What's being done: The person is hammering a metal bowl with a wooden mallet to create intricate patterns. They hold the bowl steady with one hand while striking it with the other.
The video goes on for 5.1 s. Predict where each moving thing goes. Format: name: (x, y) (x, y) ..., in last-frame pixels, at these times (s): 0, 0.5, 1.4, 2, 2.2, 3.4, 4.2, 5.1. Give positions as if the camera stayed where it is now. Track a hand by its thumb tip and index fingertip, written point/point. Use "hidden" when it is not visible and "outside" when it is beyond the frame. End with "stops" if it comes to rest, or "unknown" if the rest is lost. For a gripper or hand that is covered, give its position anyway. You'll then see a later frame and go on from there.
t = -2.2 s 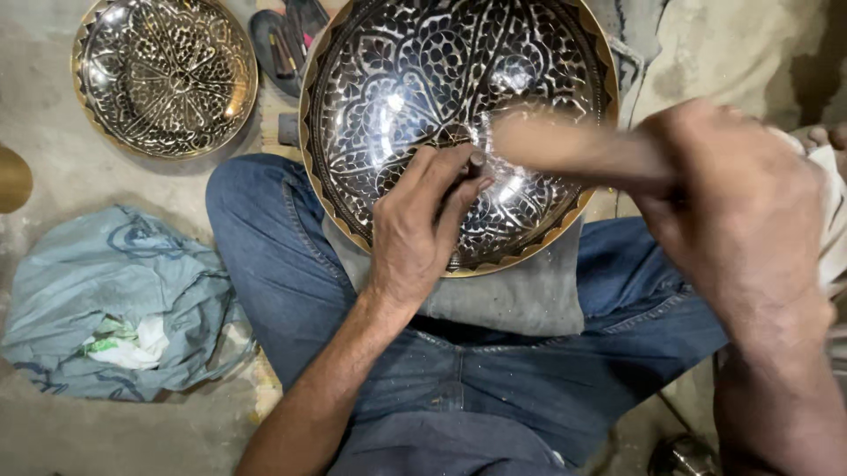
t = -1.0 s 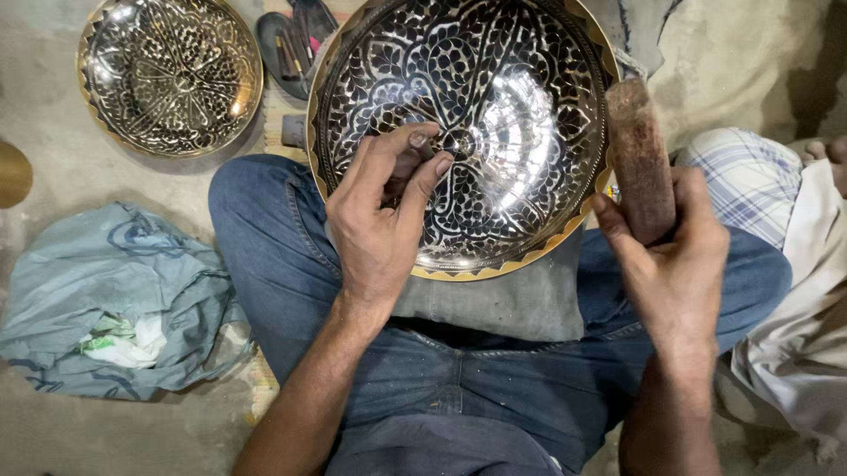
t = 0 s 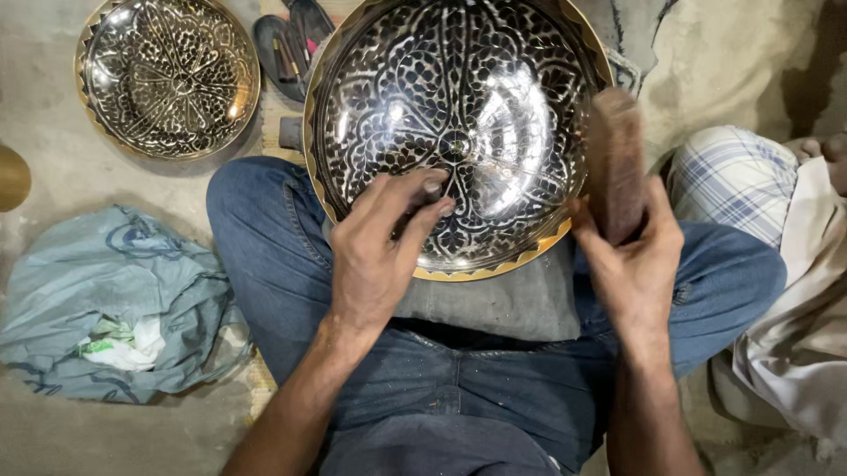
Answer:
wooden mallet stick: (618, 169) (589, 183) (601, 198) (571, 201) (754, 169) (597, 177) (552, 218) (635, 204)
small metal chisel: (426, 193) (467, 190) (464, 195) (462, 193) (465, 192) (465, 192) (460, 195) (466, 191)
left hand: (442, 203)/(441, 174) (473, 215)/(470, 179) (471, 213)/(465, 179) (465, 211)/(463, 178) (469, 212)/(466, 176) stops
right hand: (572, 207)/(604, 190) (597, 241)/(638, 176) (614, 219)/(638, 196) (620, 213)/(645, 205) (664, 170)/(681, 174) (592, 231)/(630, 199) (587, 226)/(606, 211) (596, 235)/(623, 213)

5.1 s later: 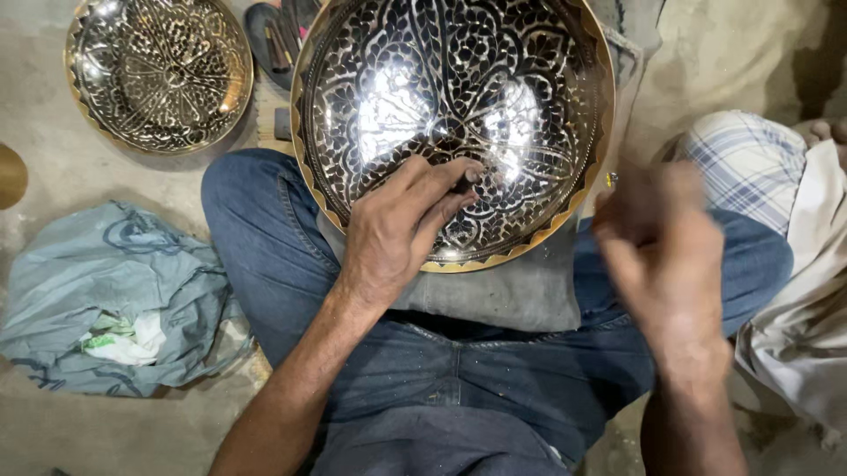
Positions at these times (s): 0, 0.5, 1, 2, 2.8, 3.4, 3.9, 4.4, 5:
wooden mallet stick: (638, 192) (742, 164) (634, 194) (616, 156) (611, 155) (586, 184) (605, 182) (588, 184) (646, 182)
small metal chisel: (466, 181) (467, 179) (465, 180) (405, 187) (503, 168) (496, 168) (497, 167) (492, 166) (500, 168)
left hand: (464, 200)/(468, 161) (466, 200)/(471, 163) (466, 198)/(471, 160) (431, 191)/(429, 162) (501, 195)/(512, 161) stops
right hand: (598, 224)/(626, 200) (660, 191)/(706, 175) (616, 215)/(611, 204) (573, 213)/(613, 172) (611, 213)/(652, 161) (608, 231)/(627, 171) (624, 208)/(647, 187) (621, 210)/(644, 187) (604, 197)/(639, 185)

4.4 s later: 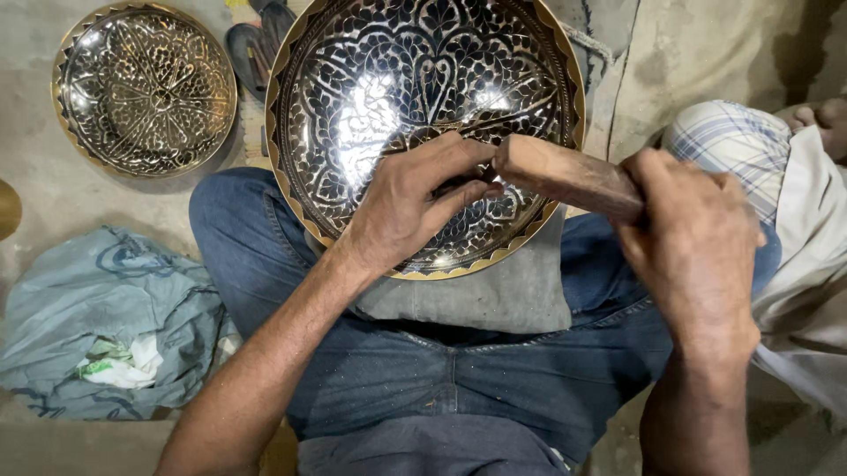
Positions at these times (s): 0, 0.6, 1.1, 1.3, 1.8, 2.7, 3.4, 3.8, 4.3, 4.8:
wooden mallet stick: (578, 181) (635, 176) (559, 183) (592, 176) (558, 191) (552, 195) (550, 198) (588, 196) (553, 203) (618, 198)
small metal chisel: (482, 169) (489, 171) (482, 173) (491, 172) (478, 178) (481, 180) (483, 182) (499, 177) (487, 180) (498, 181)
left hand: (488, 194)/(498, 160) (490, 196)/(499, 163) (492, 195)/(502, 167) (490, 199)/(508, 167) (489, 200)/(501, 169) (489, 202)/(503, 174) (492, 208)/(513, 174) (494, 209)/(520, 171) (490, 202)/(518, 162) (485, 208)/(511, 175)
right hand: (613, 206)/(633, 181) (596, 194)/(629, 180) (592, 224)/(610, 197) (592, 222)/(601, 192) (586, 217)/(603, 187) (581, 233)/(596, 199) (572, 242)/(586, 207) (571, 242)/(592, 220) (569, 235)/(586, 211) (579, 227)/(620, 219)

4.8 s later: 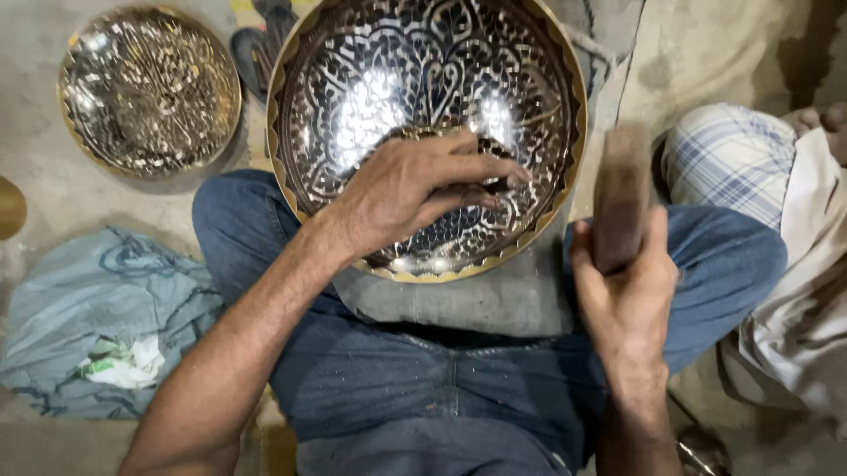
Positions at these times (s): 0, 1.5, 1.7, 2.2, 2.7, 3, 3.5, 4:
wooden mallet stick: (621, 201) (597, 209) (591, 198) (572, 202) (565, 197) (632, 207) (659, 204) (665, 197)
small metal chisel: (500, 184) (449, 134) (481, 161) (483, 168) stops
left hand: (487, 211)/(513, 177) (461, 165)/(471, 132) (483, 191)/(500, 157) (480, 193)/(497, 162) (481, 197)/(496, 160) (481, 195)/(499, 162) (483, 196)/(501, 162) (482, 198)/(506, 166)
right hand: (582, 230)/(623, 222) (579, 244)/(613, 231) (578, 237)/(611, 225) (579, 243)/(606, 204) (594, 229)/(609, 203) (592, 215)/(634, 199) (606, 227)/(654, 200) (592, 216)/(626, 206)

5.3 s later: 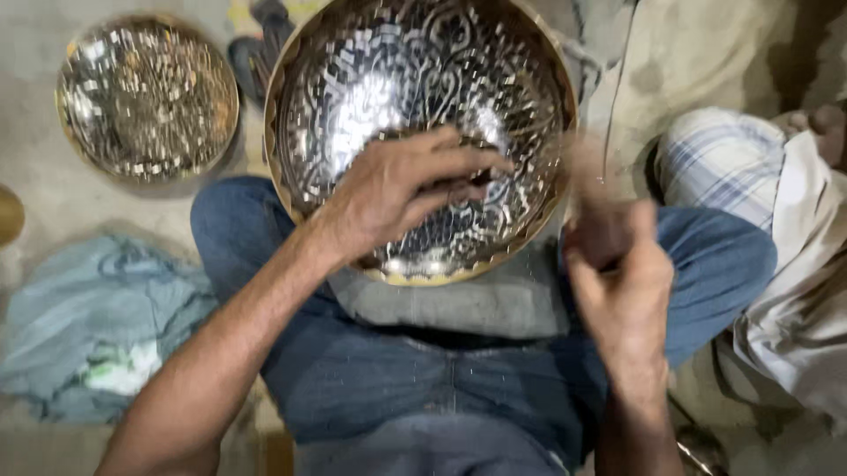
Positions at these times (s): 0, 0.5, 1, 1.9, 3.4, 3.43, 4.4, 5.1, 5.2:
wooden mallet stick: (594, 209) (636, 140) (561, 190) (606, 138) (547, 197) (552, 192) (574, 172) (543, 201) (578, 153)
small metal chisel: (482, 176) (426, 169) (447, 190) (457, 192) (448, 199) (452, 197) (457, 194) (444, 202) (457, 192)
left hand: (476, 202)/(502, 167) (452, 181)/(456, 148) (462, 210)/(458, 171) (463, 212)/(457, 182) (455, 214)/(454, 179) (458, 215)/(456, 180) stops
right hand: (572, 241)/(601, 219) (581, 183)/(611, 157) (552, 242)/(577, 202) (588, 179)/(634, 161) (594, 206)/(616, 194) (594, 205)/(618, 186) (607, 208)/(633, 180) (598, 222)/(609, 193) (593, 211)/(622, 173)

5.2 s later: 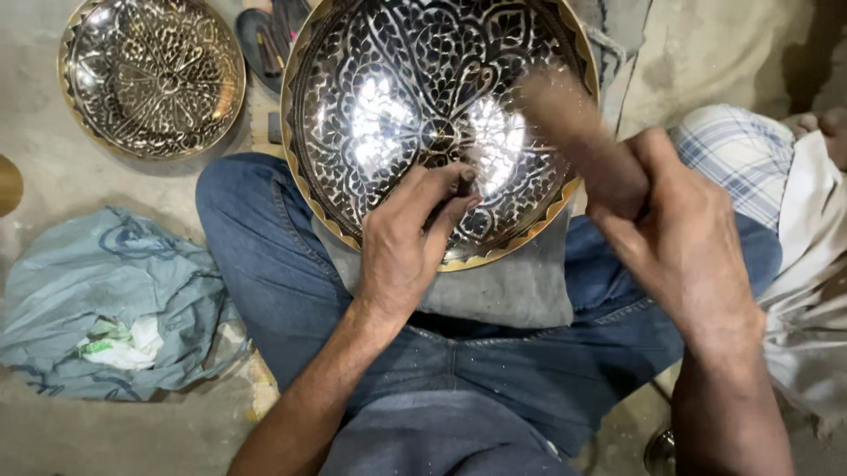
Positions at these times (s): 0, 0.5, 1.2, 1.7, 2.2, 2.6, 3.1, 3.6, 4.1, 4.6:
wooden mallet stick: (588, 145) (609, 129) (555, 176) (566, 161) (552, 173) (542, 191) (550, 178) (541, 195) (560, 181) (543, 195)
small metal chisel: (463, 181) (465, 183) (461, 195) (453, 189) (451, 187) (444, 193) (456, 188) (448, 194) (458, 188) (456, 193)
left hand: (467, 205)/(463, 173) (472, 206)/(469, 175) (465, 215)/(466, 181) (459, 206)/(453, 179) (454, 205)/(454, 173) (446, 208)/(449, 172) (453, 210)/(453, 174) stops
right hand: (599, 205)/(631, 168) (610, 189)/(647, 156) (602, 199)/(628, 181) (598, 194)/(625, 161) (584, 188)/(606, 168) (592, 200)/(616, 193) (587, 220)/(611, 189) (586, 214)/(611, 192) (591, 230)/(619, 194) (590, 220)/(613, 197)

